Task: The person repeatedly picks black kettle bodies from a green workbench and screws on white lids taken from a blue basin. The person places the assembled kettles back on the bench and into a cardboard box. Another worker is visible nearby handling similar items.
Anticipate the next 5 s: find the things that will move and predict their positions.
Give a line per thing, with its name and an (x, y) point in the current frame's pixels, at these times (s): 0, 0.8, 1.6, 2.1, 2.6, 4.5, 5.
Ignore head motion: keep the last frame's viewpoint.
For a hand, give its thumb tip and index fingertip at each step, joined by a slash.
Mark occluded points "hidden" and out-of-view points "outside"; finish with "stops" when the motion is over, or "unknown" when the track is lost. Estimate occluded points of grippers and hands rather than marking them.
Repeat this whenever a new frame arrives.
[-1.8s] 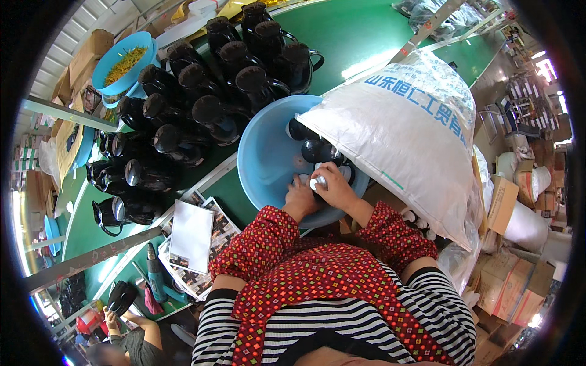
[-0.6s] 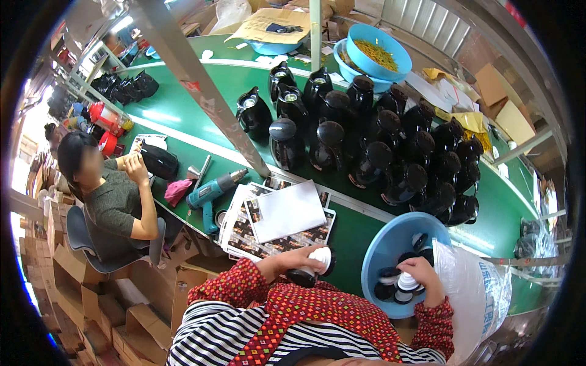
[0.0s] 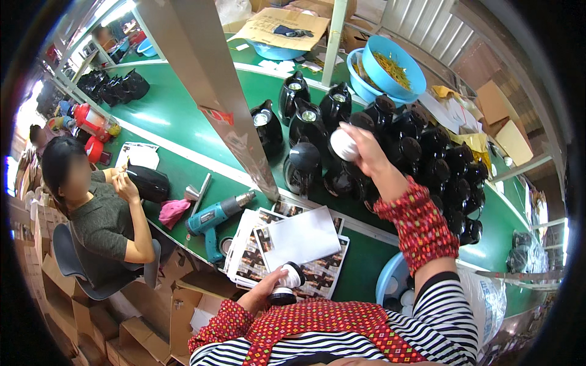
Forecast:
black and white screw lid: (343, 145) (312, 112) stops
black and white screw lid: (291, 274) (313, 176) (339, 90) (347, 92) stops
black and white screw lid: (282, 296) (310, 208) (302, 186) (301, 80) (298, 82) (304, 84) (304, 84)
left hand: (285, 271)/(288, 268) (293, 166)/(312, 165) (283, 168)/(303, 165) (304, 176)/(299, 158) (304, 218)/(304, 202) (317, 120)/(294, 98) (287, 110)/(261, 98)
right hand: (343, 124)/(337, 131) (311, 178)/(293, 148) (323, 121)/(314, 97) (295, 92)/(298, 67) (291, 86)/(296, 68) (380, 261)/(396, 235) (381, 222)/(381, 205)

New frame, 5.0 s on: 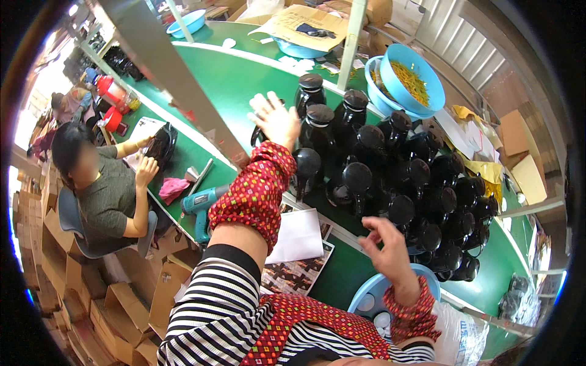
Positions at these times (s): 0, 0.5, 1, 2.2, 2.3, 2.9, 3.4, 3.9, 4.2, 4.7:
black and white screw lid: (320, 114) (326, 112) (324, 113) (310, 120) (303, 118) (299, 118) stops
black and white screw lid: (355, 99) (355, 99) (355, 99) (355, 99) (355, 99) (355, 99) (361, 106) stops
left hand: (294, 109)/(270, 94) (333, 173)/(330, 157) (334, 169)/(333, 152) (334, 173)/(335, 155) stops
right hand: (360, 238)/(366, 220) (319, 106)/(335, 98) (317, 114)/(338, 112) (330, 123)/(331, 101) (333, 131)/(323, 107) (325, 130)/(335, 110) (348, 99)/(372, 95) (379, 117)/(360, 99) (368, 113)/(365, 96) (360, 105)/(372, 89)

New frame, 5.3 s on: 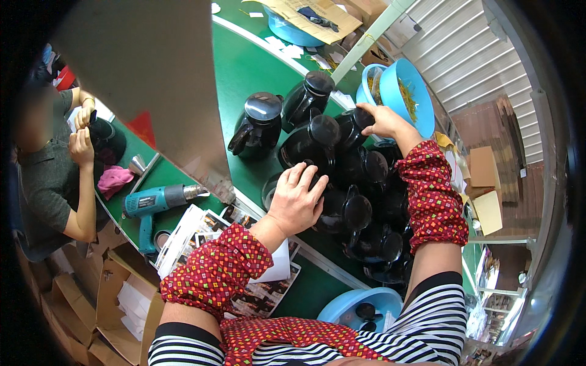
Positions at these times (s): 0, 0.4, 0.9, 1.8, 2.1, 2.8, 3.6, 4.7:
black and white screw lid: (319, 83) (319, 83) (319, 83) (322, 88) (322, 90) (326, 92) stops
black and white screw lid: (263, 107) (263, 107) (263, 107) (263, 107) (263, 107) (263, 107) (270, 116) (282, 118)
right hand: (363, 133)/(358, 105) (344, 103)/(367, 112) (308, 89)/(321, 74) (312, 90)/(326, 73) (317, 95)/(324, 77) (302, 86)/(327, 87) (281, 129)/(277, 107) (292, 141)/(272, 107)

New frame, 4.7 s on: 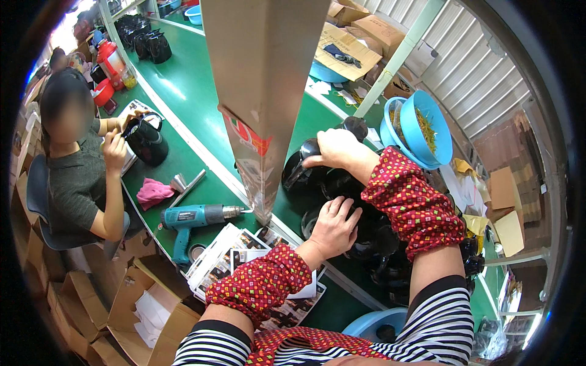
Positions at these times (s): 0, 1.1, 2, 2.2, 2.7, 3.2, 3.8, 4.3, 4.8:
black and white screw lid: hidden hidden (353, 338) (353, 338) (360, 338) (321, 323) (283, 146) (274, 142) (282, 141)
left hand: (352, 227)/(359, 209) (357, 228)/(360, 209) (351, 220)/(355, 203) (352, 219)/(353, 194) (333, 322)/(345, 308) (323, 322)/(324, 308) (265, 287)/(258, 266) stops
right hand: (321, 171)/(304, 141) (306, 164)/(312, 141) (409, 292)/(412, 283) (379, 340)/(387, 333) (346, 340)/(365, 330) (316, 339)/(334, 309) (290, 161)/(278, 129) (291, 155)/(268, 131) (270, 143)/(285, 122)

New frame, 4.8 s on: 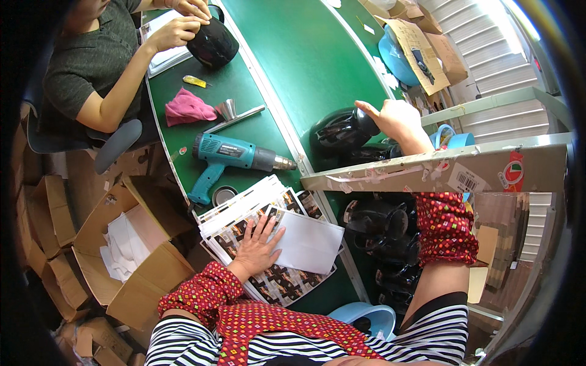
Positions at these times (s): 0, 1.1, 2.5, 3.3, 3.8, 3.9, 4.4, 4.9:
left hand: (278, 251)/(282, 229) (277, 251)/(282, 229) (182, 331)/(181, 327) (156, 347)/(162, 345) outside outside (133, 361)/(134, 360) (101, 345)/(104, 343)
right hand: (357, 114)/(375, 102) (353, 121)/(369, 112) (306, 271)/(313, 251) (205, 307)/(205, 294) (145, 329)/(120, 316) (144, 325)/(120, 316) (131, 300)/(130, 292) (123, 310)/(124, 301)

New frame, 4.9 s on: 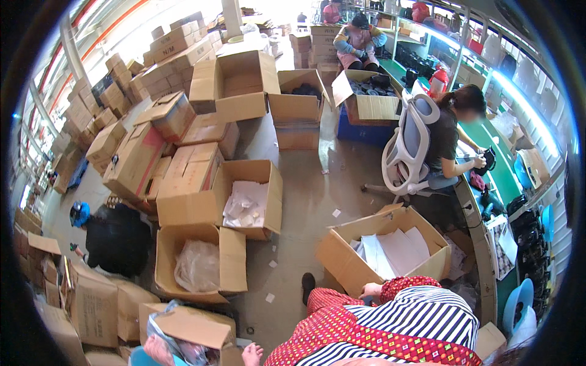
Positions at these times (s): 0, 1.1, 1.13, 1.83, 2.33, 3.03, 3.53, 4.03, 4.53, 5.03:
left hand: (249, 343)/(254, 343) (253, 157)/(253, 160) (258, 151)/(258, 154) (324, 118)/(323, 122) (362, 114)/(361, 119) (360, 104)/(357, 108) (359, 97)/(358, 101) (363, 98)/(363, 102) (362, 97)/(362, 100) (369, 76)/(369, 79)
right hand: (363, 306)/(363, 299) (351, 235)/(355, 241) (350, 233)/(352, 240) (365, 111)/(365, 117) (390, 84)/(388, 87) (413, 66)/(413, 67) (431, 63)/(433, 66) (421, 69)/(421, 76) (422, 73)/(422, 76) (423, 63)/(423, 65)

